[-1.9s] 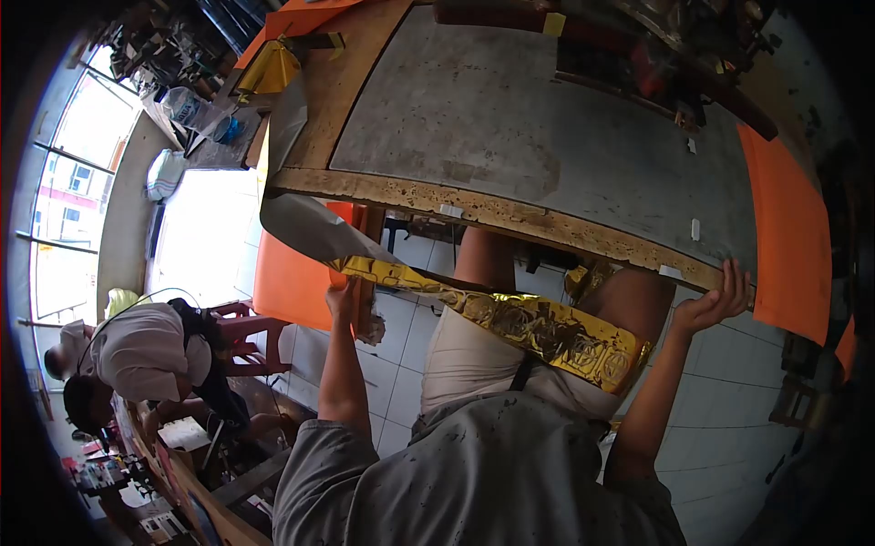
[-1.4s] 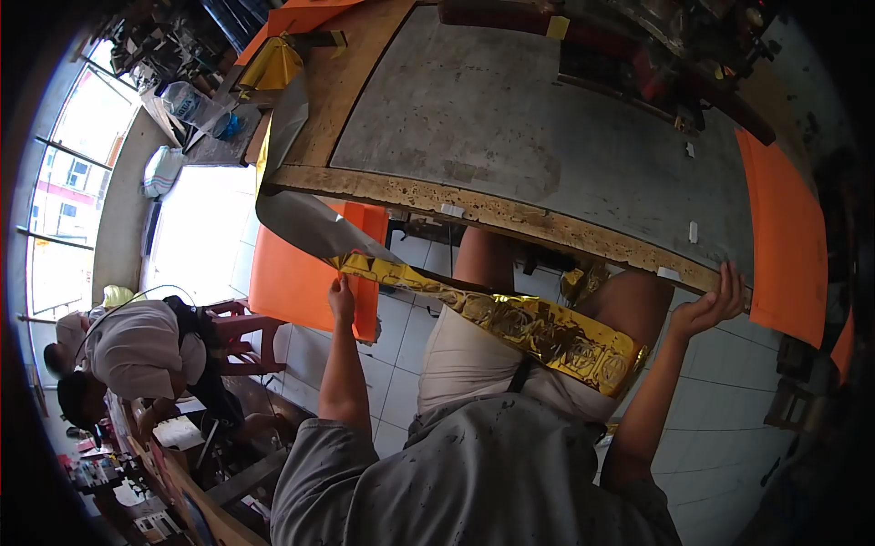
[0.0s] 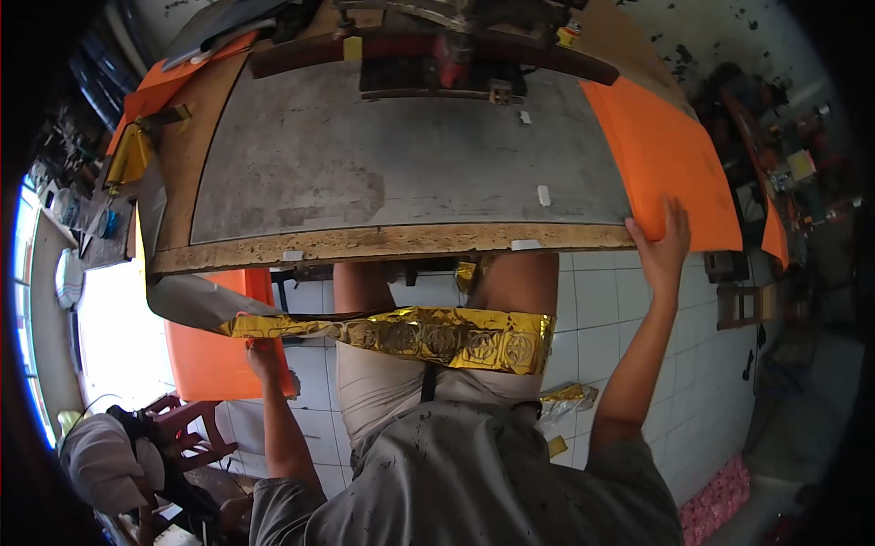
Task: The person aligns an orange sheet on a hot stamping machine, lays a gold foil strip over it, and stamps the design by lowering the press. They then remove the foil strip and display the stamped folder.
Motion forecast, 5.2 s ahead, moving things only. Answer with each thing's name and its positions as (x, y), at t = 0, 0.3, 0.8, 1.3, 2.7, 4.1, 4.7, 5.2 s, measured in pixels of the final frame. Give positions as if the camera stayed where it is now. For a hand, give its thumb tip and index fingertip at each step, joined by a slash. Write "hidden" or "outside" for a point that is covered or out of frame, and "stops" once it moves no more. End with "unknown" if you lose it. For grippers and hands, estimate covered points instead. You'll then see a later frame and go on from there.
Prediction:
orange folder sheet with gold lettering: (212, 362) (214, 362) (214, 362) (212, 362) (212, 359) (219, 358) (204, 360) (189, 360)
left hand: (267, 332)/(266, 340) (268, 336)/(263, 340) (268, 337)/(262, 342) (267, 337)/(263, 340) (267, 338)/(262, 340) (254, 338)/(255, 340) (251, 342)/(251, 342) (218, 352)/(212, 348)
right hand: (635, 216)/(665, 198) (669, 204)/(679, 191) (667, 235)/(670, 213) (690, 219)/(691, 234) (677, 235)/(672, 217) (699, 214)/(688, 213) (556, 273)/(595, 243) (551, 256)/(599, 240)

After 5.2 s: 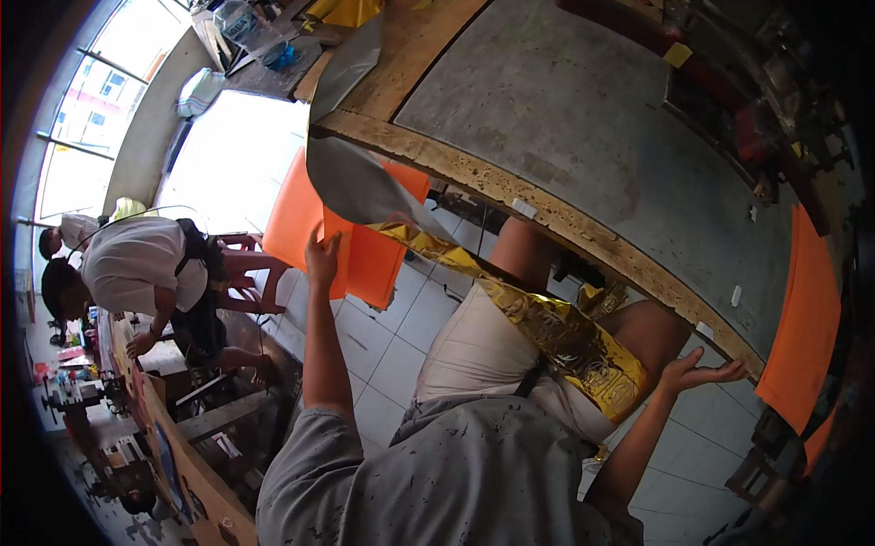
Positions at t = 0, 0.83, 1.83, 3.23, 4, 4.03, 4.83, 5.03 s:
orange folder sheet with gold lettering: (301, 225) (326, 232) (325, 221) (468, 375) (625, 263) (627, 244) (646, 159) (642, 163)
left hand: (337, 234)/(332, 226) (405, 249)/(388, 240) (344, 246)/(341, 231) (307, 283)/(309, 261) (431, 103)/(421, 63) (439, 85)/(428, 46) (526, 229)/(529, 183) (517, 229)/(518, 190)
right hand: (704, 346)/(743, 360) (703, 346)/(742, 362) (707, 353)/(742, 362) (652, 449)/(635, 406) (760, 307)/(763, 285) (764, 291)/(767, 271) (706, 351)/(724, 320) (705, 360)/(721, 329)

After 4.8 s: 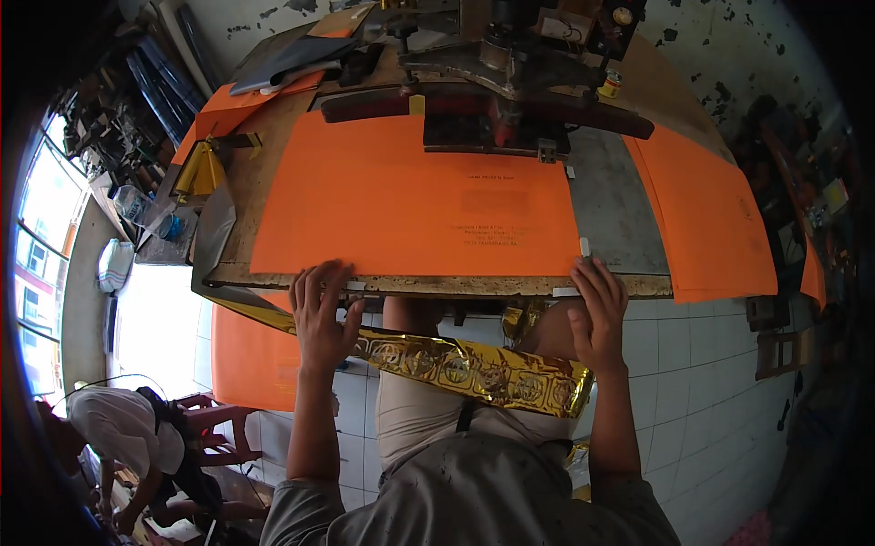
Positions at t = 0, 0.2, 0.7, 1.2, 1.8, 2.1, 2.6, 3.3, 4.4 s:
orange folder sheet with gold lettering: (417, 202) (417, 206) (424, 203) (425, 200) (453, 200) (453, 205) (452, 212) (431, 212) (406, 212)
left hand: (359, 299)/(346, 266) (356, 302)/(344, 275) (371, 294)/(365, 263) (500, 274)/(493, 231) (508, 270)/(506, 232) (503, 270)/(504, 233) (508, 283)/(508, 245) (372, 282)/(359, 252) (378, 303)/(365, 287)

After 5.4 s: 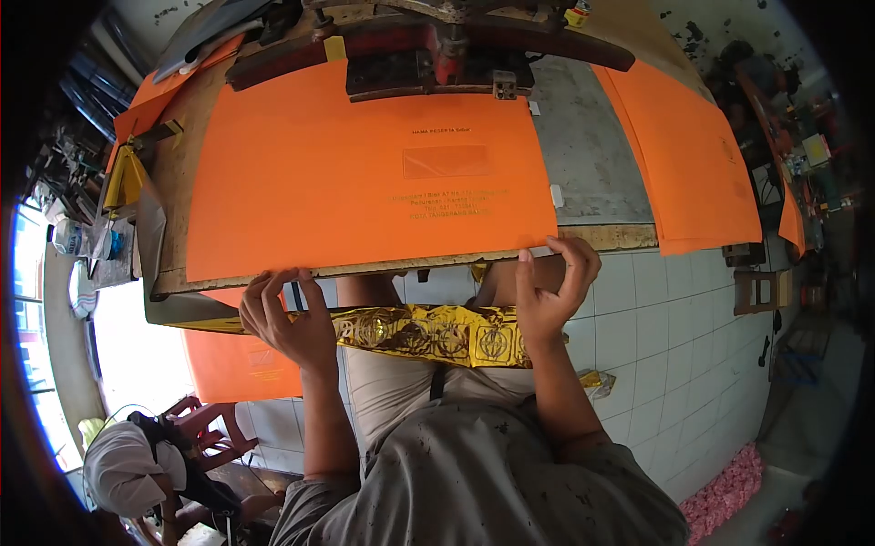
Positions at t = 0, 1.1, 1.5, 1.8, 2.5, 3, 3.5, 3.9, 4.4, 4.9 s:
orange folder sheet with gold lettering: (372, 184) (365, 178) (364, 179) (360, 176) (349, 174) (372, 167) (372, 167) (364, 164) (336, 192) (339, 181)
left hand: (300, 271)/(291, 275) (308, 285)/(292, 273) (301, 285)/(291, 273) (297, 281)/(287, 273) (276, 277)/(264, 263) (275, 257)/(278, 232) (276, 264)/(278, 239) (277, 265)/(277, 237) (270, 264)/(272, 243) (272, 261)/(271, 245)
right hand: (526, 252)/(547, 242) (563, 209)/(563, 197) (562, 207)/(561, 191) (562, 175)/(559, 161) (549, 195)/(541, 166) (539, 256)/(536, 225) (539, 264)/(544, 226) (564, 275)/(562, 221) (574, 250)/(574, 199) (568, 238)/(580, 179)

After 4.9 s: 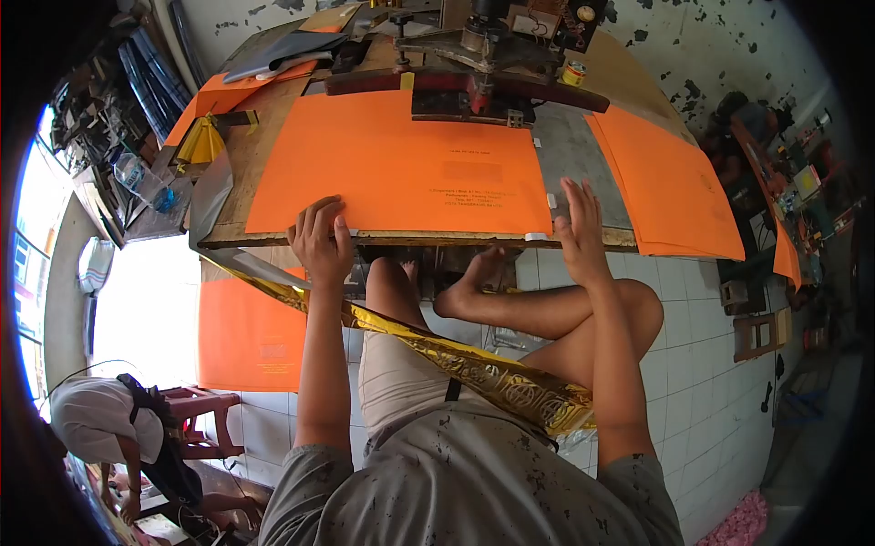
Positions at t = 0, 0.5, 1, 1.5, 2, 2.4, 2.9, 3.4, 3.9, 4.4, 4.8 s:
orange folder sheet with gold lettering: (401, 167) (412, 152) (427, 122) (439, 108) stops
right hand: (558, 217)/(566, 181) (543, 222)/(553, 190) (538, 222)/(543, 198) (545, 217)/(543, 196) stops

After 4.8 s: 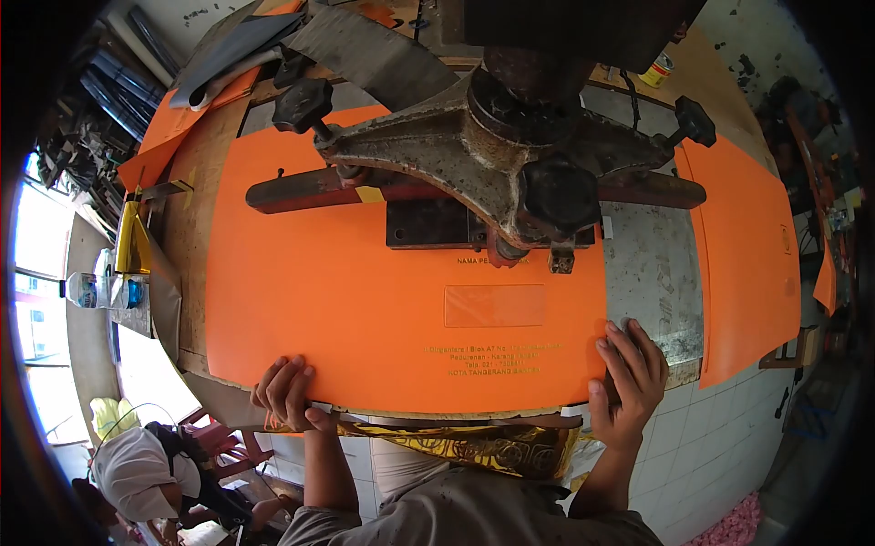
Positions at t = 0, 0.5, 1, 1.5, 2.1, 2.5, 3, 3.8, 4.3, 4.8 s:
orange folder sheet with gold lettering: (405, 277) (400, 261) (394, 238) (384, 239) (408, 270) stops
gold foil strip: (399, 437) (399, 437) (399, 437) (394, 438) (382, 403) (361, 440) (416, 371) (447, 271) (455, 210) (434, 216)
left hand: (308, 414)/(308, 368) (316, 413)/(301, 375) (341, 420)/(317, 396) (343, 434)/(311, 415) (249, 416)/(232, 406) (215, 499)/(170, 475) (268, 423)/(240, 387) (224, 285)/(222, 242) (242, 245)/(243, 197) (239, 244)/(237, 199)
right hand: (598, 380)/(602, 344) (599, 385)/(605, 348) (597, 405)/(608, 365) (471, 488)/(476, 463) (462, 463)/(472, 439) (556, 524)/(572, 513) (665, 475)/(673, 471) (757, 330)/(760, 334) (747, 210)/(751, 213) (738, 201)/(739, 197)

